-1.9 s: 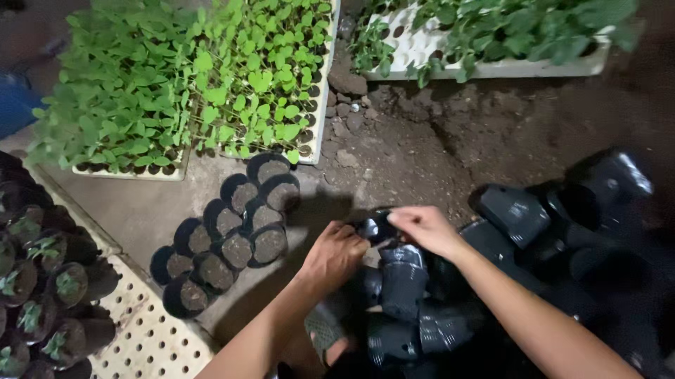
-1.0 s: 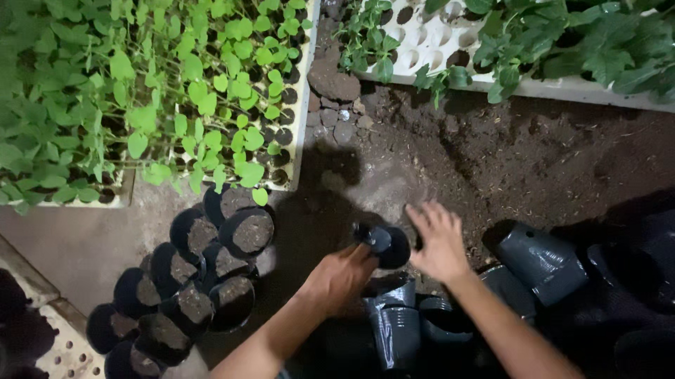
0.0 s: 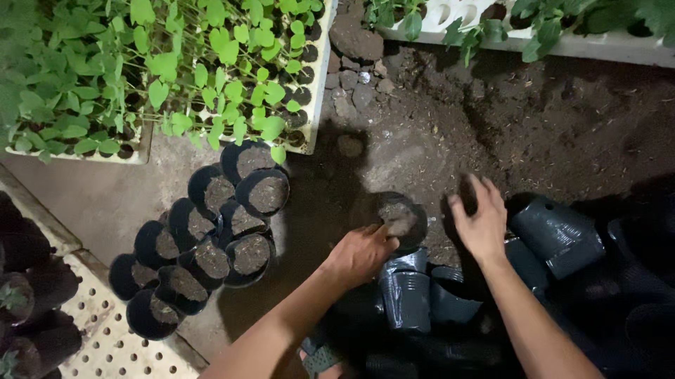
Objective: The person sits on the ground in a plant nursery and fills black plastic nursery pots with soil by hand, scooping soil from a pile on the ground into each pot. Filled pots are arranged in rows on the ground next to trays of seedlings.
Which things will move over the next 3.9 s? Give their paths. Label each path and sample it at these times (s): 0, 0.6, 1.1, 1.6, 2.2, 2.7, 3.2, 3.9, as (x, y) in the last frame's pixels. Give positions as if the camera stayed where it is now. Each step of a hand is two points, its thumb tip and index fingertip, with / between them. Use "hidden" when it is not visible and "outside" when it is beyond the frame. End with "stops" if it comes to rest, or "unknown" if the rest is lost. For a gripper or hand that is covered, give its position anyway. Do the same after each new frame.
black plastic nursery pot: (400, 221) (395, 225) (391, 220) (343, 220) (279, 235) stops
black plastic nursery pot: hidden hidden hidden hidden (381, 275) (401, 255) (395, 238) (383, 222)
left hand: (382, 257)/(391, 245) (373, 260)/(378, 254) (373, 261)/(379, 251) (357, 292)/(347, 267) (352, 268)/(344, 254) (376, 255)/(374, 239) (374, 255)/(382, 233) (374, 263)/(375, 256)
right hand: (445, 203)/(459, 181) (441, 206)/(432, 217) (404, 210)/(406, 186) (348, 229)/(336, 224) (383, 279)/(394, 268) (399, 271)/(387, 260) (404, 260)/(395, 250) (412, 226)/(414, 205)

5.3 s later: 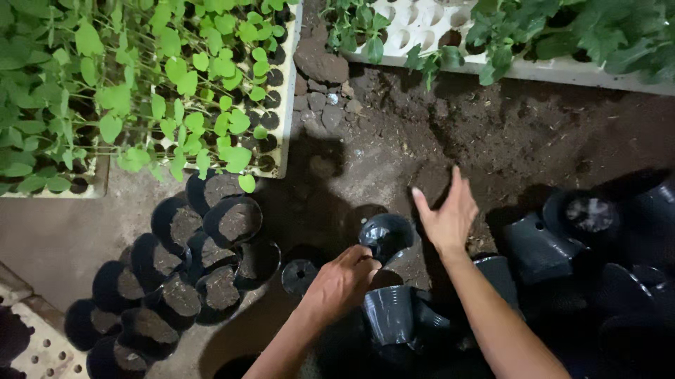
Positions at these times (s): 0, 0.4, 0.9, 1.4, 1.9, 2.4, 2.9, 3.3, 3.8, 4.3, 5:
black plastic nursery pot: (387, 238) (368, 245) (367, 245) (368, 250) (364, 255) (372, 254) (373, 253) (380, 249) (297, 231) (291, 216) (291, 216)
black plastic nursery pot: (299, 277) (299, 277) (299, 277) (299, 277) (299, 277) (299, 277) (299, 277) (299, 277) (303, 313) (306, 306) (335, 284)
left hand: (372, 274)/(377, 265) (349, 284)/(351, 274) (346, 281)/(350, 275) (349, 292)/(361, 283) (342, 297)/(350, 287) (367, 308)/(372, 289) (369, 310)/(370, 289) (316, 305)/(302, 280) (285, 356)/(253, 315) (248, 316)/(267, 302) (300, 291)/(298, 269)
right hand: (420, 191)/(462, 165) (362, 193)/(374, 154) (398, 207)/(405, 188) (402, 219)/(389, 226) (386, 253)/(380, 250) (400, 239)/(405, 227) (379, 231)/(378, 222) (382, 258)/(379, 260) (300, 251)/(289, 247) (312, 287)/(308, 250) (368, 274)/(363, 249)

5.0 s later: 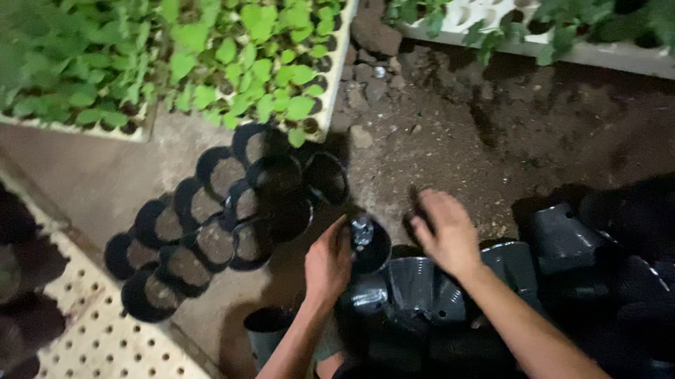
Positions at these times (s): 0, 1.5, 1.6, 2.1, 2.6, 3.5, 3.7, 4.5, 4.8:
black plastic nursery pot: (365, 244) (408, 217) (409, 216) (410, 215) (411, 215) (413, 212) (413, 213) (423, 213) (424, 211)
left hand: (346, 233)/(343, 216) (391, 205)/(384, 200) (391, 206)/(382, 201) (393, 208)/(384, 201) (388, 212)/(380, 204) (396, 218)/(381, 204) (398, 216)/(384, 202) (388, 235)/(377, 218) (391, 242)/(382, 228)
right hand: (409, 227)/(407, 203) (448, 197)/(474, 177) (442, 214)/(470, 194) (458, 199)/(453, 209) (421, 198)/(424, 183) (439, 231)/(445, 238) (453, 202)/(447, 198) (430, 211)/(435, 191) (424, 234)/(424, 214)

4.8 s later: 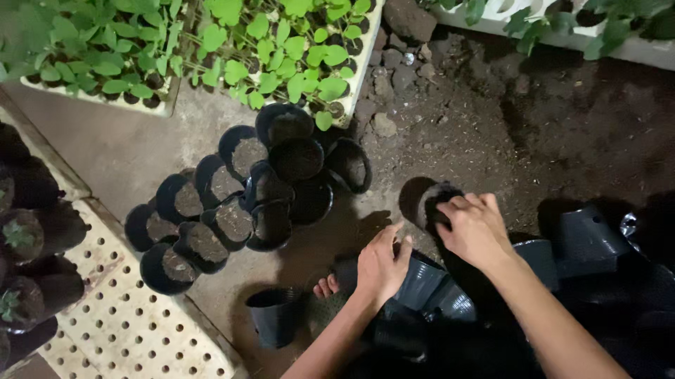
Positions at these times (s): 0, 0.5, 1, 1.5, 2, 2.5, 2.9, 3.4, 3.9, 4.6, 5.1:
black plastic nursery pot: (441, 208) (442, 206) (259, 271) (245, 263) stops
black plastic nursery pot: (419, 282) (419, 282) (413, 280) (408, 278) (394, 253) (410, 243) (416, 241) (417, 243) (414, 244) (411, 231) (419, 226)
left hand: (408, 238)/(400, 223) (405, 255)/(393, 234) (401, 272)/(380, 240) (345, 256)/(327, 236) (382, 241)/(377, 242) (394, 225)/(391, 220) (400, 223)/(398, 215) (401, 226)/(399, 219) (399, 227)/(397, 220) (395, 215)/(392, 203) (402, 215)/(394, 203)
right hand: (442, 232)/(443, 211) (448, 211)/(440, 218) (263, 263)/(256, 253) (389, 250)/(401, 241) (420, 271)/(418, 250) (528, 134)/(570, 104) (509, 160)/(528, 134) (500, 174)/(532, 151) (492, 163)/(506, 143) (451, 199)/(470, 172) (491, 192)/(468, 190)

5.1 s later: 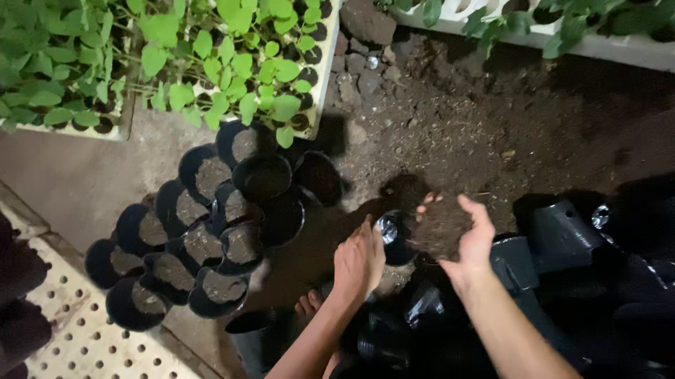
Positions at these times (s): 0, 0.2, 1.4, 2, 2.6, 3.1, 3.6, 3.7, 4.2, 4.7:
black plastic nursery pot: (395, 238) (394, 237) (393, 245) (267, 278) stops
black plastic nursery pot: hidden hidden (372, 330) (339, 298) (359, 271) (393, 239) (405, 234) (408, 235) (394, 236) (392, 237)
left hand: (376, 231)/(368, 217) (376, 232)/(368, 220) (365, 240)/(360, 236) (260, 309)/(289, 308) (339, 275)/(337, 255) (374, 236)/(366, 220) (388, 232)/(378, 218) (390, 232)/(378, 216) (379, 246)/(363, 227) (375, 241)/(360, 219)
right hand: (464, 200)/(441, 199) (436, 218)/(416, 212) (448, 234)/(441, 229) (360, 294)/(368, 284) (383, 256)/(378, 226) (412, 196)/(418, 177) (469, 199)/(453, 203) (452, 211)/(440, 206) (443, 229)/(454, 229) (434, 220)/(422, 223)

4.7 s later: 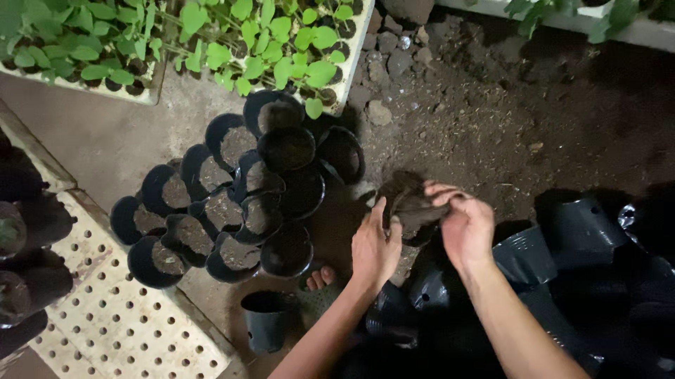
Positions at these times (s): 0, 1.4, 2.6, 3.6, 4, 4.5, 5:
black plastic nursery pot: (411, 217) (315, 222) stops
black plastic nursery pot: (438, 287) (421, 263) (420, 221) (428, 223) (425, 222) (360, 251) (196, 295)
black plastic nursery pot: hidden hidden (424, 273) (424, 273) (424, 273) (424, 273) (412, 263)
left hand: (395, 218)/(380, 196) (402, 256)/(379, 243) (396, 215)/(391, 200) (406, 215)/(399, 204) (405, 218)/(395, 206) (339, 269)/(337, 240) (179, 309)/(201, 306)
right hand: (457, 200)/(444, 203) (423, 297)/(419, 289) (448, 173)/(458, 148) (472, 200)/(472, 198) (459, 231)/(460, 212) (429, 245)/(438, 219) (414, 261)/(421, 233)

